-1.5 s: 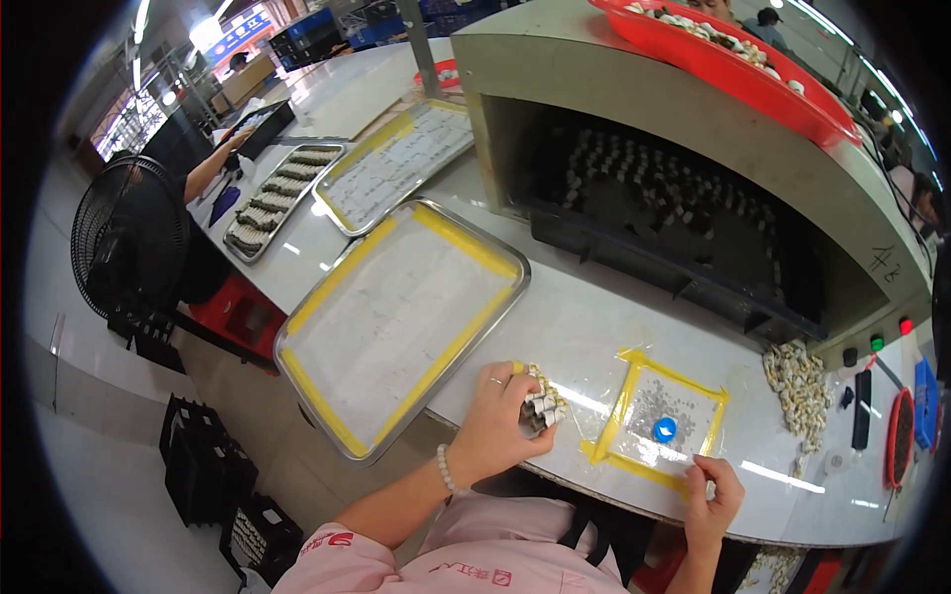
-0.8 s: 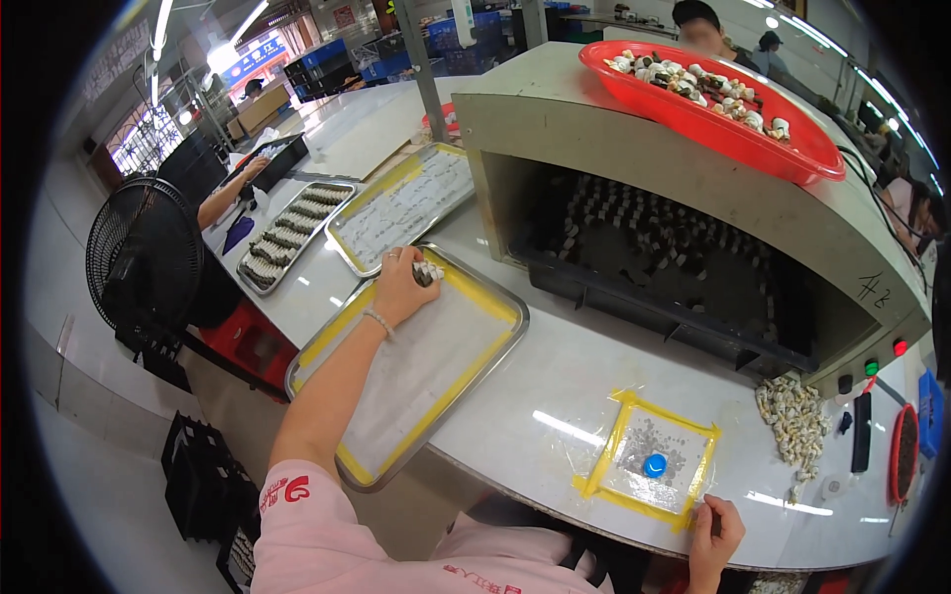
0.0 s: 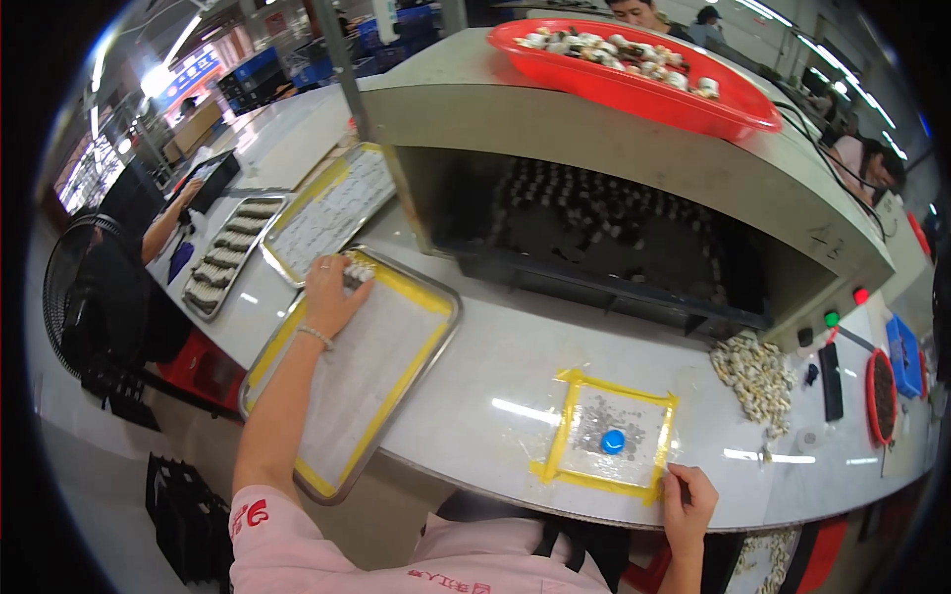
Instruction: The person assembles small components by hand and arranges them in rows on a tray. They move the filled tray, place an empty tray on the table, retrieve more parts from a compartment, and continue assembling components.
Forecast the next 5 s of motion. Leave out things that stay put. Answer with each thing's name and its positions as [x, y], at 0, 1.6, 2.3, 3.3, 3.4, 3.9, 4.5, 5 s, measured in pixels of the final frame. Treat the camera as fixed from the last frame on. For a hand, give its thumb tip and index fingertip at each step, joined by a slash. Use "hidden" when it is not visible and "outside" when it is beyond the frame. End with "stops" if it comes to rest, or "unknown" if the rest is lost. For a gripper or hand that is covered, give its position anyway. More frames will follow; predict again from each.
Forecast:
handful of brown-and-white parts: hidden hidden hidden [612, 283] [589, 308] [517, 350] [493, 367] [493, 367]
left hand: [366, 286]/[348, 262] [572, 255]/[573, 227] [624, 252]/[620, 235] [631, 300]/[617, 244] [599, 337]/[596, 264] [519, 396]/[518, 321] [591, 283]/[586, 259] [603, 311]/[607, 273]
right hand: [670, 478]/[671, 472] [677, 243]/[681, 220] [655, 220]/[651, 217] [622, 235]/[611, 242] [598, 268]/[585, 273] [511, 354]/[521, 319] [659, 306]/[662, 263] [635, 309]/[631, 266]

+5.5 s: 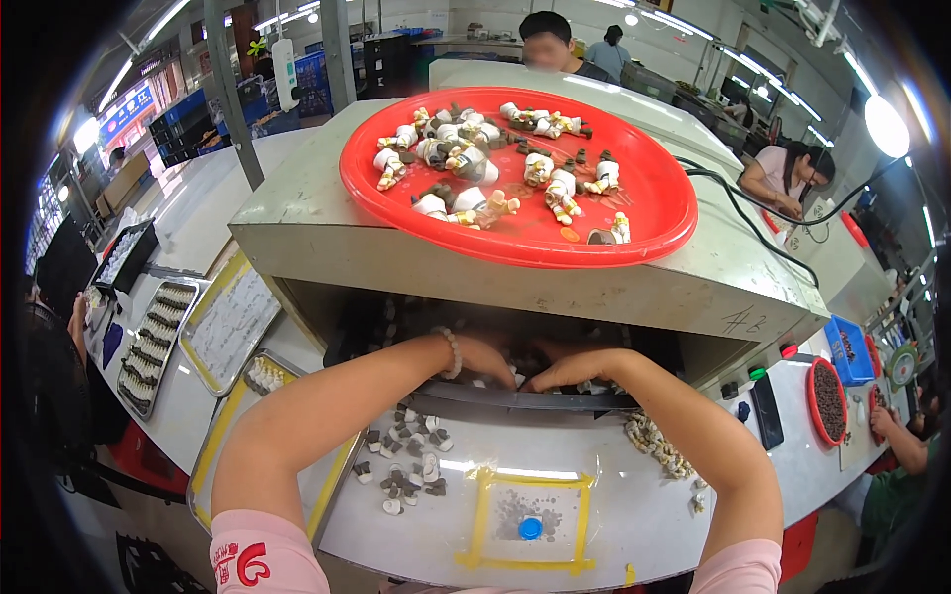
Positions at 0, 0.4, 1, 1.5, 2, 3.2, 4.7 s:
handful of brown-and-white parts: [525, 371] [526, 371] [524, 366] [528, 348] [452, 453] [425, 450] [425, 450]
brown-and-white figurine base: hidden hidden hidden hidden hidden [403, 526] [487, 565]
white-and-yellow figurine top: hidden hidden hidden hidden hidden [656, 501] [530, 533]
left hand: [511, 397]/[524, 359] [510, 400]/[528, 361] [529, 366]/[538, 344] [527, 355]/[526, 313] [444, 469]/[443, 420] [409, 533]/[407, 504] [487, 562]/[490, 547]
right hand: [526, 394]/[513, 349] [529, 390]/[514, 351] [525, 368]/[514, 350] [529, 347]/[527, 333] [450, 467]/[448, 428] [659, 505]/[663, 495] [543, 537]/[541, 524]

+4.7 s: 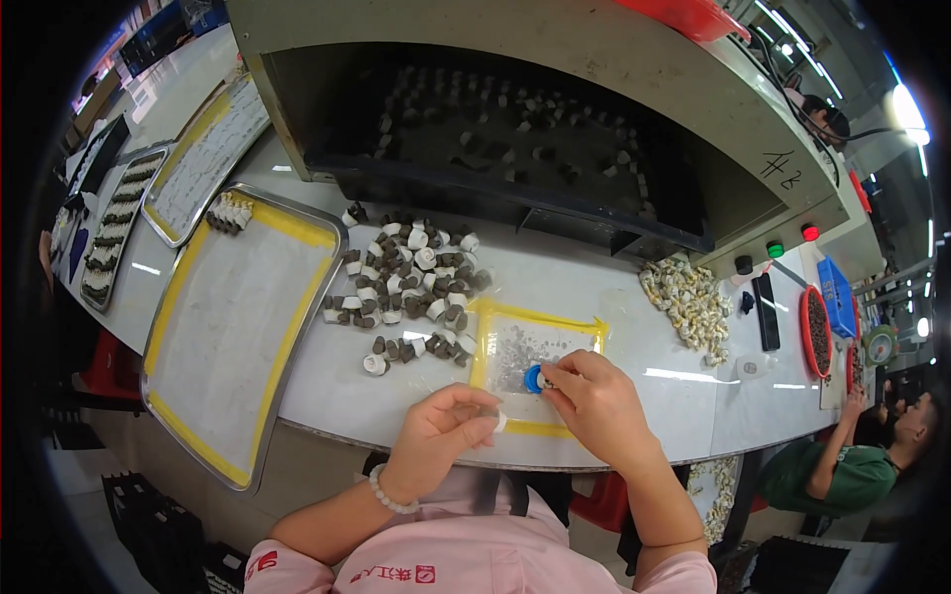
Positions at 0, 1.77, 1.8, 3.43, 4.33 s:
brown-and-white figurine base: [493, 420] [431, 415] [413, 411] [243, 227] [243, 227]
white-and-yellow figurine top: [544, 380] [451, 406] [431, 402] [252, 216] [252, 216]
brown-and-white figurine base: [376, 364] [376, 364] [376, 364] [370, 347] [487, 406]
white-and-yellow figurine top: hidden [684, 355] [690, 354] [541, 378] [552, 388]
left hand: [486, 424]/[489, 404] [425, 433]/[416, 408] [408, 428]/[397, 404] [382, 371]/[358, 354] [477, 418]/[490, 400]
right hand: [551, 394]/[549, 376] [671, 359]/[679, 345] [680, 356]/[689, 342] [553, 391]/[554, 370] [556, 401]/[554, 377]

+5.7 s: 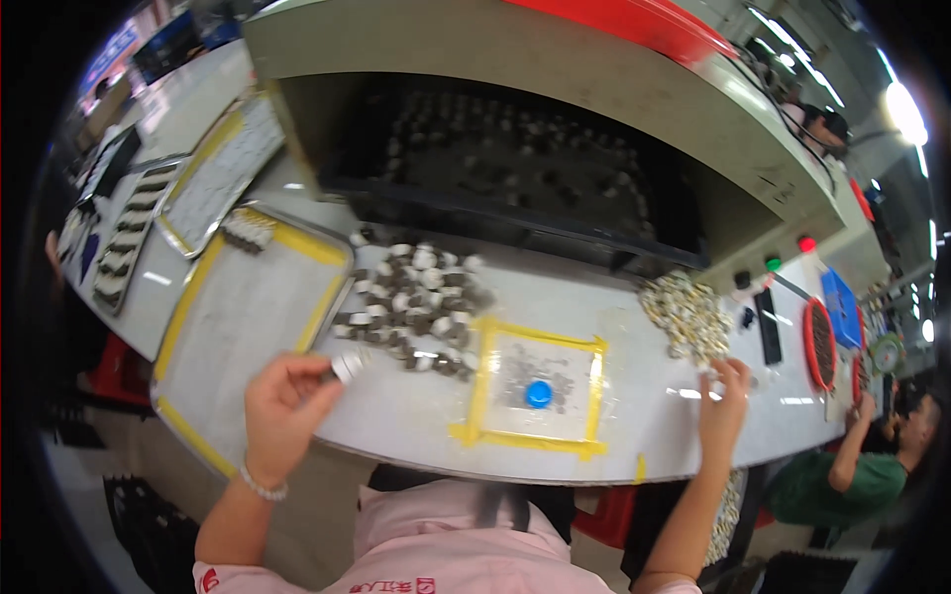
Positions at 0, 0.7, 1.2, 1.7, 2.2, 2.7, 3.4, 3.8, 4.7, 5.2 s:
brown-and-white figurine base: [339, 370] [269, 247] stops
white-and-yellow figurine top: [354, 362] [279, 238] stops
brown-and-white figurine base: hidden hidden [423, 348] [475, 427] [517, 419] [516, 419] [515, 443] [270, 310] [279, 251] [279, 251]
white-and-yellow figurine top: [713, 377] [605, 403] [560, 392] [579, 398] [544, 395] [548, 410] [531, 442] [281, 301] [287, 241] [287, 241]
white-and-yellow figurine top: hidden hidden hidden hidden hidden hidden hidden [729, 368] [606, 396] [587, 414]
left hand: [338, 389]/[330, 367] [276, 258]/[265, 241] [418, 385]/[423, 362] [468, 441]/[471, 417] [505, 435]/[509, 410] [504, 435]/[508, 410] [493, 456]/[494, 432] [277, 328]/[265, 313] [369, 339]/[363, 313] [444, 409]/[451, 384]
right hand: [703, 383]/[710, 367] [612, 416]/[612, 392] [574, 404]/[566, 386] [579, 409]/[581, 386] [553, 410]/[548, 389] [551, 427]/[548, 399] [560, 441]/[555, 412] [728, 378]/[733, 360] [610, 410]/[609, 390] [589, 424]/[593, 407]

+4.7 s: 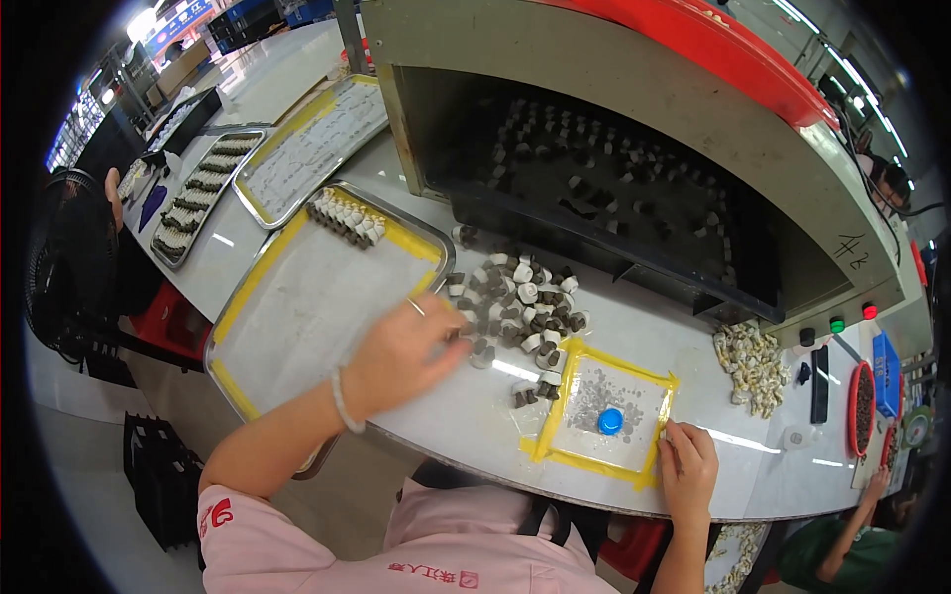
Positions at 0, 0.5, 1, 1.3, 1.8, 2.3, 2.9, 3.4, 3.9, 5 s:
brown-and-white figurine base: [525, 396] [517, 392] [508, 420] [546, 434] [579, 444] [578, 458] [434, 366] [376, 247] [402, 260] [402, 260]
white-and-yellow figurine top: [666, 431] [647, 446] [609, 418] [612, 421] [604, 443] [590, 455] [454, 354] [386, 237] [408, 244] [408, 244]
brown-and-white figurine base: hidden hidden hidden hidden hidden hidden hidden hidden [476, 351] [524, 438]
white-and-yellow figurine top: hidden hidden hidden hidden hidden hidden [743, 410] [713, 414] [652, 434] [619, 422]
left hand: [453, 343]/[453, 317] [513, 422]/[525, 399] [514, 432]/[507, 406] [540, 453]/[540, 428] [568, 462]/[573, 432] [568, 474]/[566, 441] [427, 381]/[424, 358] [377, 257]/[372, 243] [458, 356]/[469, 331] [516, 449]/[526, 429]
right hand: [666, 444]/[669, 425] [645, 456]/[653, 440] [613, 435]/[613, 419] [616, 433]/[619, 416] [603, 457]/[608, 434] [593, 469]/[591, 449] [732, 411]/[739, 397] [707, 422]/[714, 405] [654, 445]/[659, 424] [620, 435]/[621, 412]

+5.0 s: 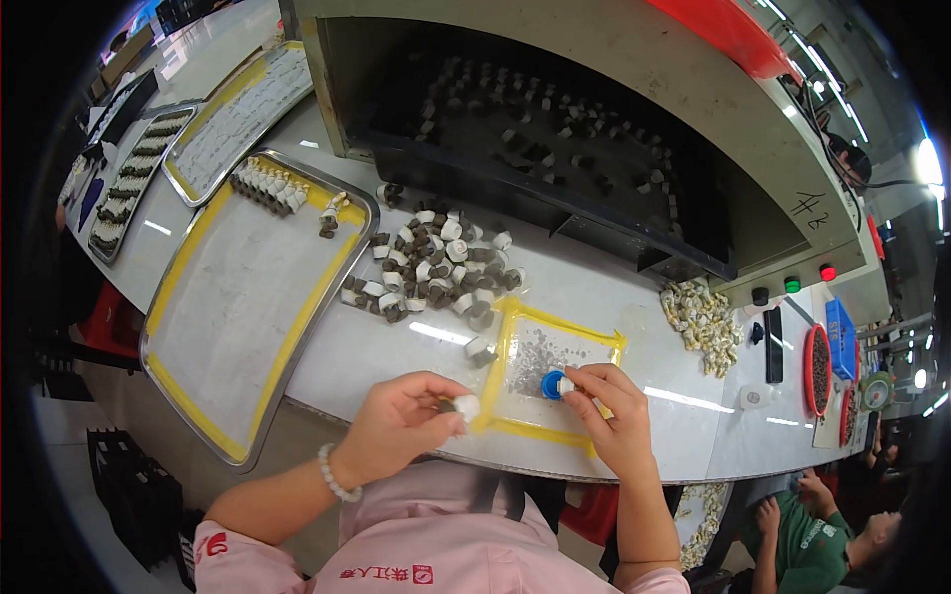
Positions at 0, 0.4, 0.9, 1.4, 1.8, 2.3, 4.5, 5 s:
brown-and-white figurine base: [328, 224] [328, 224] [328, 224] [328, 224] [328, 224] [328, 224] [305, 218] [307, 219]
brown-and-white figurine base: [464, 407] [516, 410] [511, 416] [289, 220] [297, 213] [294, 212] [293, 207] hidden
white-and-yellow figurine top: [566, 386] [545, 407] [525, 413] [301, 209] [310, 202] stops
left hand: [456, 420]/[466, 398] [497, 417]/[506, 399] [497, 422]/[507, 406] [298, 237]/[292, 223] [303, 221]/[296, 208] [303, 219]/[291, 202] [313, 228]/[306, 217] [318, 222]/[306, 209]
right hand: [567, 400]/[567, 375] [549, 418]/[545, 393] [527, 429]/[521, 402] [596, 418]/[597, 397] [607, 426]/[607, 407] [604, 422]/[601, 405] stops

